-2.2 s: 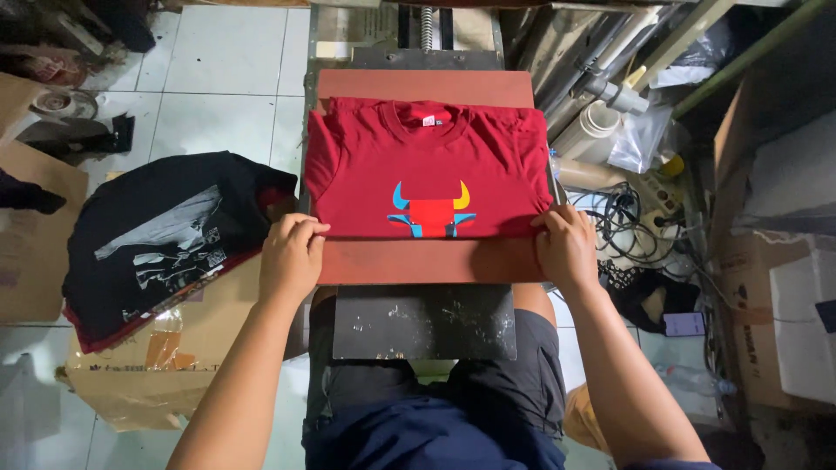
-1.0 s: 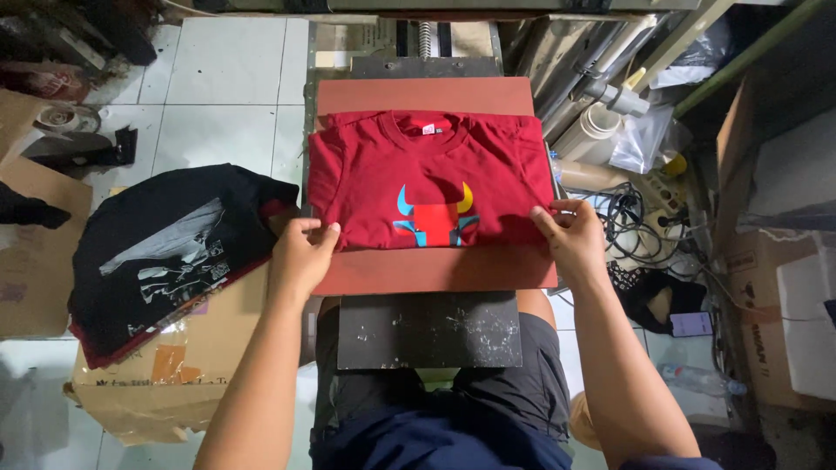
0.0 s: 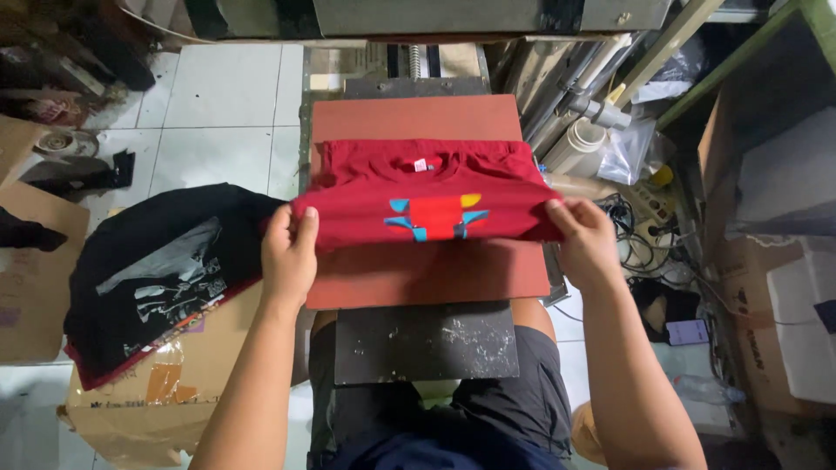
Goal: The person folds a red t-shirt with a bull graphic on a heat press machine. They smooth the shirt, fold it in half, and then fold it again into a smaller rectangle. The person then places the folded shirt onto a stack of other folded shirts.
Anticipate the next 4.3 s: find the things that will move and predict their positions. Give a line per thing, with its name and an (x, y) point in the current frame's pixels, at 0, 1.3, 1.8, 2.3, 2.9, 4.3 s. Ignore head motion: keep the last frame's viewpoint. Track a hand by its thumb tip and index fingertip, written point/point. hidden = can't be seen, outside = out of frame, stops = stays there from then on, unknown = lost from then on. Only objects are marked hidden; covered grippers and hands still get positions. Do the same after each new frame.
red t-shirt with bull graphic: (427, 198) (423, 202) (426, 210) (425, 216) (422, 209) (422, 209)
left hand: (313, 212)/(312, 214) (318, 248)/(314, 251) (318, 263)/(306, 260) (324, 285)/(313, 290) (366, 244)/(358, 229) (409, 261)/(385, 213)
right hand: (548, 204)/(551, 203) (520, 231)/(526, 229) (529, 249)/(534, 239) (528, 275)/(546, 269) (489, 245)/(502, 225) (406, 184)/(416, 151)

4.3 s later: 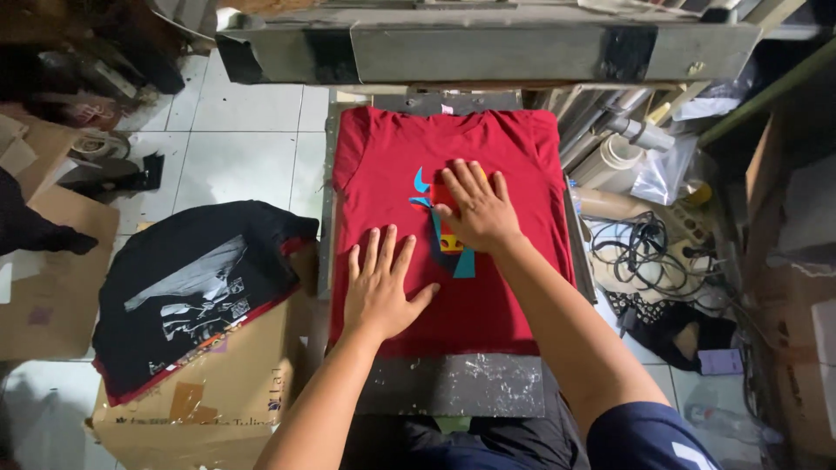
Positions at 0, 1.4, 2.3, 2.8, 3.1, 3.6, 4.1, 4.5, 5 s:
left hand: (435, 289)/(411, 238) (439, 277)/(419, 234) (351, 304)/(336, 297) (347, 306)/(336, 307) (354, 319)/(334, 309) (379, 298)/(365, 275) (400, 321)/(388, 276) (379, 349)/(371, 301) (366, 346)/(359, 306)
right hand: (434, 206)/(445, 171) (472, 278)/(483, 237) (568, 297)/(580, 295) (576, 310)/(585, 313) (574, 317)/(584, 316) (554, 302)/(568, 292) (513, 305)/(523, 265) (542, 340)/(547, 291) (555, 344)/(558, 297)

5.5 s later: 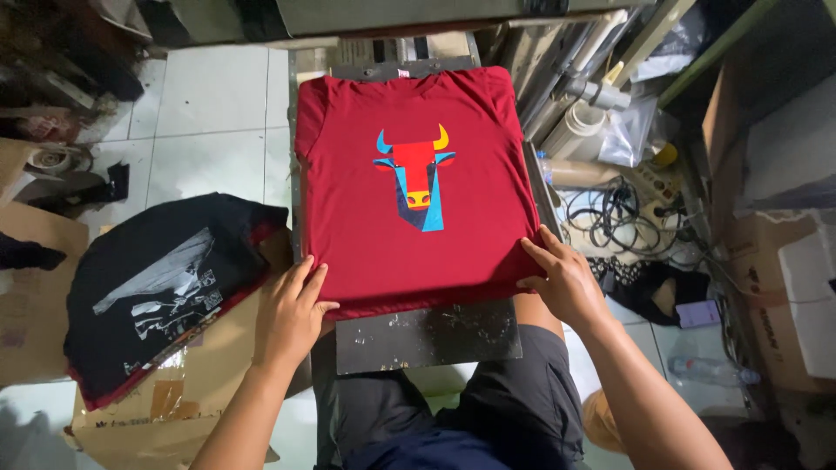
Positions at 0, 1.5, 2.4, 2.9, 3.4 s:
red t-shirt with bull graphic: (417, 195) (412, 155) stops
heat press sliding platen with black front plate: (427, 334) (422, 287) (416, 282) stops
left hand: (341, 303)/(326, 267) (350, 255)/(345, 225) (395, 239)/(383, 198) (396, 223)/(384, 191) (395, 209)/(374, 176)
right hand: (521, 284)/(522, 239) (483, 242)/(487, 201) (430, 217)/(437, 179) (460, 205)/(479, 174) (445, 189)/(463, 158)

